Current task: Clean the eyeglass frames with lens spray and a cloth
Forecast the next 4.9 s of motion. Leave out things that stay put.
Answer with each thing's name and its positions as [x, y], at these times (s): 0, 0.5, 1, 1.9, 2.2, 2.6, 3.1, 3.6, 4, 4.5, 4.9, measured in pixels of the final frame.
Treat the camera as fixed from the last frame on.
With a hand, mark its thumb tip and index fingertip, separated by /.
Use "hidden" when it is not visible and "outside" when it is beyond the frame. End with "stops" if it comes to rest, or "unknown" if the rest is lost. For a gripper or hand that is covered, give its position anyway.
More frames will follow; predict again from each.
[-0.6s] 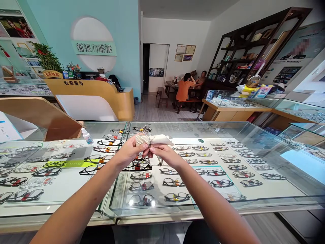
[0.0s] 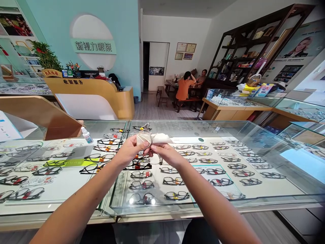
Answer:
clear thin-rimmed eyeglasses: [151, 143] [150, 144] [150, 143] [150, 144] [150, 144] [152, 142] [148, 146] [162, 132] [154, 133] [153, 135] [152, 136]
beige cleaning cloth: [155, 139] [154, 140] [154, 135] [155, 139] [154, 140] [156, 134] [152, 140] [147, 137] [154, 149] [152, 148] [153, 150]
left hand: [150, 142]/[147, 146] [152, 145]/[146, 145] [145, 135]/[145, 136] [151, 142]/[145, 143] [143, 133]/[144, 141] [149, 142]/[148, 133] [146, 136]/[142, 144] [142, 131]/[148, 135] [152, 142]/[156, 149] [161, 154]/[157, 143] [153, 143]/[154, 148]
right hand: [150, 147]/[145, 154] [149, 151]/[144, 160] [149, 148]/[145, 158] [148, 149]/[144, 160] [149, 148]/[145, 160] [152, 142]/[148, 154] [147, 148]/[142, 161] [165, 132]/[155, 137] [156, 137]/[147, 141] [156, 136]/[148, 139] [153, 139]/[143, 142]

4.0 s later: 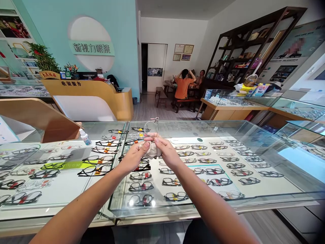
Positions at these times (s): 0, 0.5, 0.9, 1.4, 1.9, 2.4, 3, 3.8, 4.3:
clear thin-rimmed eyeglasses: [152, 134] [152, 136] [151, 137] [152, 137] [150, 136] [153, 135] [151, 137] [173, 125] [169, 126]
beige cleaning cloth: [153, 150] [151, 149] [151, 151] [152, 149] [152, 152] [152, 148] [152, 152] [169, 186] [173, 192]
left hand: [150, 143]/[155, 150] [159, 155]/[156, 144] [152, 144]/[152, 149] [157, 155]/[157, 144] [155, 146]/[151, 150] [156, 151]/[156, 145] [153, 144]/[153, 146] [169, 178]/[166, 176] [166, 189]/[163, 185]
right hand: [154, 138]/[145, 142] [154, 137]/[146, 140] [151, 140]/[141, 143] [155, 136]/[147, 141] [151, 140]/[141, 141] [155, 136]/[146, 139] [151, 140]/[143, 143] [176, 123]/[168, 124] [172, 124]/[165, 126]

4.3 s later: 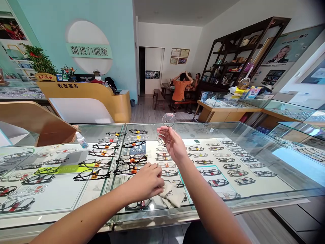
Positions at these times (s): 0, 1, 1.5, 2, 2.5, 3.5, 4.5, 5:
clear thin-rimmed eyeglasses: [166, 128] [148, 143] [147, 145] [148, 148] [148, 143] [141, 108] [139, 100] [139, 100]
left hand: [164, 191]/[161, 188] [140, 145]/[139, 137] [146, 156]/[140, 140] [147, 160]/[141, 144] [144, 152]/[134, 137] [139, 121]/[113, 105] [134, 113]/[113, 88] [134, 112]/[112, 89]
right hand: [169, 127]/[162, 128] [152, 144]/[148, 153] [150, 151]/[149, 162] [150, 155]/[151, 165] [161, 136]/[155, 139] [151, 121]/[162, 102] [153, 113]/[164, 87] [153, 113]/[162, 90]

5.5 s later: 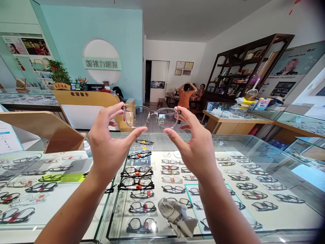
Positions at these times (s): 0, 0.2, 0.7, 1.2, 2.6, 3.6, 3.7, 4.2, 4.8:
clear thin-rimmed eyeglasses: [151, 116] [152, 116] [152, 116] [153, 117] [154, 118] [159, 121] stops
left hand: [146, 128]/[125, 104] [146, 128]/[126, 105] [145, 128]/[126, 104] [146, 127]/[127, 105] [151, 132]/[123, 105] [153, 131]/[135, 109] [154, 131]/[135, 109] [151, 131]/[134, 111] [155, 138]/[136, 111]
right hand: [165, 129]/[173, 107] [165, 129]/[175, 107] [165, 130]/[176, 107] [167, 130]/[177, 106] [186, 115]/[179, 108] [188, 116]/[183, 115] [188, 117]/[184, 116] [187, 116]/[183, 117] [185, 115]/[182, 116]

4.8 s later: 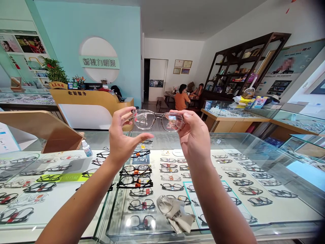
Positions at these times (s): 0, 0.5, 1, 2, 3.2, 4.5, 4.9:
clear thin-rimmed eyeglasses: [158, 120] [155, 121] [159, 130] [159, 131] [153, 124] stops
left hand: [153, 137]/[134, 110] [151, 134]/[125, 98] [157, 143]/[138, 103] [157, 141]/[140, 105] [155, 131]/[157, 130] [158, 132]/[158, 128] [159, 134]/[159, 129]
right hand: [183, 113]/[180, 114] [177, 117]/[172, 117] [162, 129]/[161, 135] [161, 129]/[158, 134] [156, 126]/[154, 128] [157, 126]/[156, 126] [157, 125]/[157, 126]

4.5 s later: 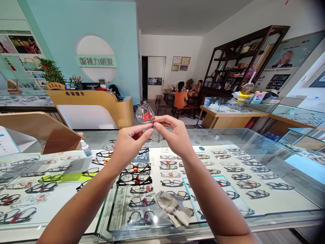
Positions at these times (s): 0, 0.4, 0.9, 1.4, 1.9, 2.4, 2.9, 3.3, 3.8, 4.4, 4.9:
clear thin-rimmed eyeglasses: [151, 121] [151, 121] [152, 121] [150, 121] [143, 124] [143, 154] [142, 158] [139, 160] stops
black eyeglasses with orange-red tag: [142, 152] [142, 152] [142, 152] [142, 152] [142, 152] [142, 152] [142, 152] [142, 152] [142, 152] [141, 150] [147, 145]
left hand: [154, 130]/[155, 125] [155, 131]/[156, 126] [156, 133]/[157, 125] [150, 127]/[152, 127] [139, 127]/[140, 129] [140, 153]/[139, 155] [137, 157]/[137, 157] [136, 159]/[137, 157] [135, 158]/[137, 157] [137, 150]/[137, 151] [145, 140]/[142, 139]
right hand: [153, 123]/[152, 124] [153, 123]/[153, 124] [154, 123]/[155, 124] [154, 123]/[150, 125] [154, 128]/[153, 136] [156, 127]/[158, 137] [154, 130]/[155, 140] [152, 131]/[155, 141] [151, 132]/[154, 142] [154, 137]/[159, 142] [157, 139]/[168, 149]

